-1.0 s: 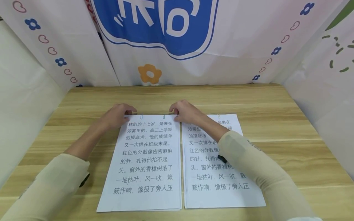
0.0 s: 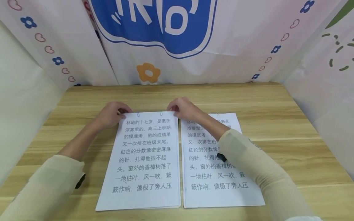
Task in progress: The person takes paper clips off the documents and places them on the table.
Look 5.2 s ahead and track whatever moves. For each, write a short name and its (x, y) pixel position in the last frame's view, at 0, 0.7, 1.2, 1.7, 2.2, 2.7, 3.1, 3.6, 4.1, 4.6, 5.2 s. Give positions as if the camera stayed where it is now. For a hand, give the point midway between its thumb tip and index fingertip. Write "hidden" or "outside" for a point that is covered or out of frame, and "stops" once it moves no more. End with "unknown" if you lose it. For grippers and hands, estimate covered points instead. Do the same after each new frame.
left hand: (123, 114) (123, 114) (124, 114) (124, 114) (129, 112) (131, 111) stops

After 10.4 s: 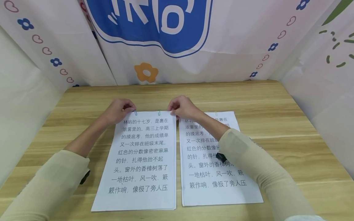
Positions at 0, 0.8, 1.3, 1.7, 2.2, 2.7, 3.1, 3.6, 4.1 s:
blue paper clip: (136, 113) (135, 111) (135, 112) (135, 112) (134, 112) (135, 111) (134, 109) (134, 105) (135, 104)

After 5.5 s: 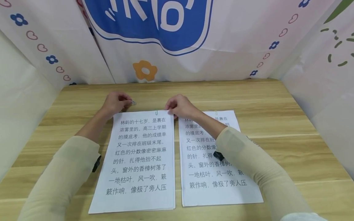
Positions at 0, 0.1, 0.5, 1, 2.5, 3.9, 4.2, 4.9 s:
left hand: (126, 101) (126, 101) (126, 101) (126, 101) (127, 103) (133, 103) (140, 104) (150, 108)

